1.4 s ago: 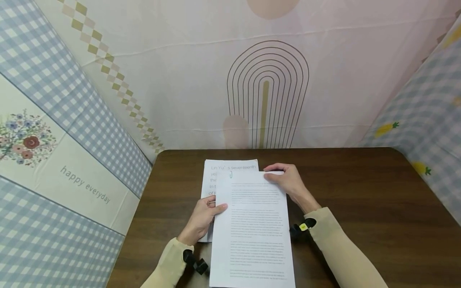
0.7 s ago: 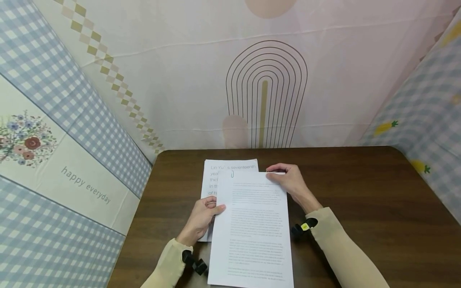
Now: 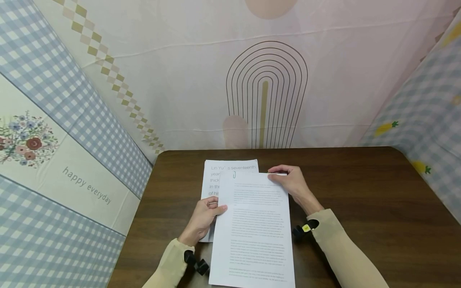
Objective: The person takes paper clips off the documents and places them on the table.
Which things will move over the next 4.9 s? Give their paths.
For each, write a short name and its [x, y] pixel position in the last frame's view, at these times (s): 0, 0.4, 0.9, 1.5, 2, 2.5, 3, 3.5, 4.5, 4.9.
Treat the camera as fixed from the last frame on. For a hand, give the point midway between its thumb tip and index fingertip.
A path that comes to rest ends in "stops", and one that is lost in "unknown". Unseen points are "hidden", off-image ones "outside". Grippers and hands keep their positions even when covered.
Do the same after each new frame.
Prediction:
yellow paper clip: hidden [270, 174] [271, 174] [276, 172] [284, 172] [296, 178] [301, 185] [301, 191] stops
right hand: [271, 174] [272, 174] [274, 172] [277, 168] [286, 167] [297, 171] [302, 179] [301, 185] stops

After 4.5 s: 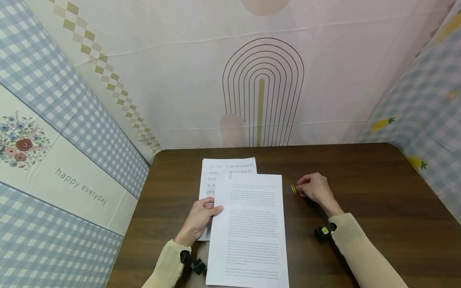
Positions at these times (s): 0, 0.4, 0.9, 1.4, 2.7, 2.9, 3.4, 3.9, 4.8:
printed white document: [248, 227] [248, 227] [248, 227] [249, 228] [252, 232] stops
green paper clip: [230, 175] [230, 175] [230, 175] [230, 175] [230, 175] [230, 175] [230, 175] [239, 178] [239, 179]
right hand: [299, 187] [299, 187] [300, 186] [298, 182] [262, 170] [256, 172] [246, 175] [240, 179] [240, 180]

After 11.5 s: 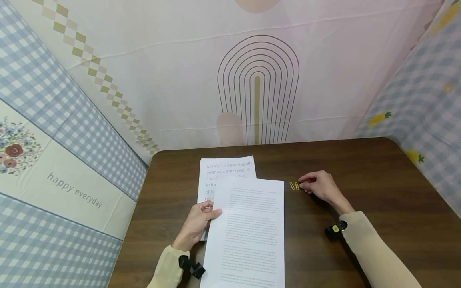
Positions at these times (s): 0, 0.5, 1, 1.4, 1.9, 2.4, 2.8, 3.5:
printed white document: [246, 232] [245, 232] [246, 229] [244, 227] [244, 227] [244, 225] [241, 218] [234, 211]
left hand: [223, 208] [223, 208] [222, 206] [221, 205] [220, 205] [219, 204] [216, 201] [209, 195]
right hand: [301, 183] [301, 183] [301, 184] [302, 183] [303, 180] [290, 178] [273, 191] [262, 195]

